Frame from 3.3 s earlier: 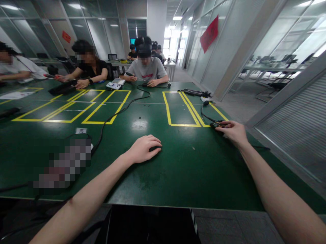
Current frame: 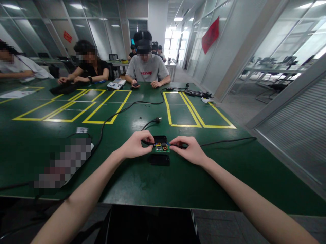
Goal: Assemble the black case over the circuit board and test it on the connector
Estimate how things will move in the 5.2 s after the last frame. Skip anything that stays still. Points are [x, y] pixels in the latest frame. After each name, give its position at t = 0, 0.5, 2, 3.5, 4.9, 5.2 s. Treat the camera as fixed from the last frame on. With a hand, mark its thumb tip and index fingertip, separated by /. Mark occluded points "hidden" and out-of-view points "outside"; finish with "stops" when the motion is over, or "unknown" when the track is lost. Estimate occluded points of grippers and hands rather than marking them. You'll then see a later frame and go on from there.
circuit board with power cord: [162, 148] [160, 155] [160, 150] [159, 146] hidden hidden
black case bottom half: [160, 160] [160, 160] [160, 154] [159, 149] [159, 151] [160, 152]
black case top half: [159, 139] [159, 139] [159, 139] [160, 137] [159, 147] [160, 149]
left hand: [151, 147]/[153, 146] [153, 155]/[153, 155] [153, 148]/[151, 151] [153, 138]/[156, 131] [162, 149]/[155, 147] [166, 153]/[154, 152]
right hand: [168, 148]/[168, 148] [167, 152]/[169, 155] [166, 155]/[170, 155] [167, 141]/[165, 134] [166, 153]/[163, 146] [165, 151]/[164, 150]

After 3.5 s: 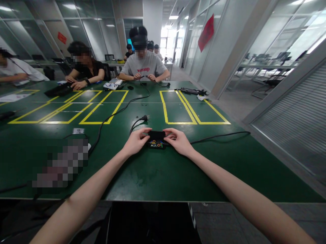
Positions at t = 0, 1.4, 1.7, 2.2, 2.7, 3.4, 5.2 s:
circuit board with power cord: [156, 144] hidden hidden hidden hidden hidden [212, 125]
black case bottom half: [156, 147] [156, 149] [157, 150] [162, 152] [161, 148] [164, 149] hidden
black case top half: [156, 136] [156, 145] [156, 146] [162, 148] [161, 144] [165, 145] [214, 121]
left hand: [150, 137]/[153, 130] [159, 146]/[152, 145] [162, 151]/[151, 150] [163, 154]/[163, 144] [156, 148]/[159, 139] [164, 151]/[167, 141] [157, 147]/[159, 147]
right hand: [164, 139]/[162, 132] [163, 150]/[160, 143] [162, 149]/[161, 148] [165, 138]/[167, 150] [161, 150]/[159, 143] [166, 146]/[172, 144] [218, 120]/[216, 122]

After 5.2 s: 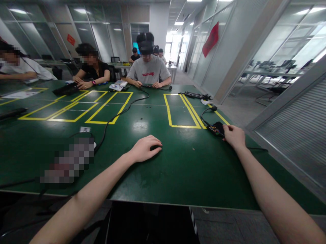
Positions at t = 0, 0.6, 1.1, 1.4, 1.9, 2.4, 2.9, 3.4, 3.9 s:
circuit board with power cord: [216, 130] [220, 128] [194, 139] [176, 147] [164, 152] [162, 149] [161, 147] [161, 146] [162, 149]
black case bottom half: hidden hidden hidden [172, 154] [163, 159] stops
black case top half: [218, 125] [199, 133] [181, 140] [169, 145] [161, 146] [163, 143] [162, 140] stops
left hand: [161, 149]/[162, 149] [160, 149]/[162, 149] [161, 148]/[163, 148] [165, 155]/[166, 145] [164, 161]/[165, 148] [164, 164]/[164, 146] [164, 152]/[163, 144] [151, 144]/[154, 145] [153, 150]/[154, 152]
right hand: [223, 125]/[220, 127] [212, 129]/[217, 128] unknown

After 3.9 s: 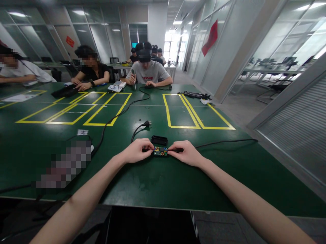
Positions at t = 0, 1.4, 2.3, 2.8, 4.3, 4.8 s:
black case top half: [159, 140] [159, 140] [159, 140] [159, 140] [160, 145] [160, 149]
left hand: [151, 152]/[153, 154] [149, 149]/[150, 150] [150, 148]/[151, 149] [149, 147]/[149, 150] [152, 141]/[155, 142] [155, 145]/[157, 146]
right hand: [167, 153]/[168, 155] [166, 149]/[164, 150] [167, 156]/[170, 152] [165, 152]/[166, 150] [167, 146]/[164, 144] [167, 149]/[164, 147]

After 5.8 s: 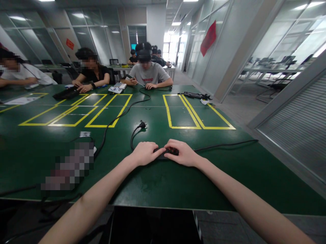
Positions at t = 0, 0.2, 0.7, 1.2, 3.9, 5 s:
circuit board with power cord: hidden hidden hidden hidden [213, 127] [163, 156]
black case bottom half: [162, 158] [163, 159] [164, 157] [164, 156] hidden [163, 168]
black case top half: [162, 153] [163, 154] [164, 153] [164, 151] [205, 126] [159, 150]
left hand: [165, 149]/[156, 156] [164, 149]/[156, 155] [163, 143]/[158, 150] [159, 140]/[155, 151] [161, 146]/[161, 147] [165, 169]/[163, 152]
right hand: [163, 154]/[164, 154] [162, 151]/[165, 155] [162, 151]/[164, 152] [162, 159]/[158, 147] [205, 128]/[210, 125] [164, 160]/[161, 154]

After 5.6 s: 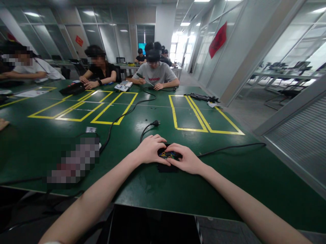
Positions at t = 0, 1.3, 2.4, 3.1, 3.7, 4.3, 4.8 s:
circuit board with power cord: [167, 155] [165, 146] [165, 152] stops
black case bottom half: [168, 168] [168, 168] [165, 156] stops
black case top half: [164, 148] [165, 141] stops
left hand: [170, 166]/[165, 153] [155, 146]/[156, 147] [155, 153]/[155, 153] [156, 148]/[157, 149] [156, 143]/[156, 145] stops
right hand: [168, 160]/[164, 155] [176, 147]/[175, 147] [176, 156]/[175, 155] [177, 148]/[175, 151] [173, 145]/[173, 145] stops

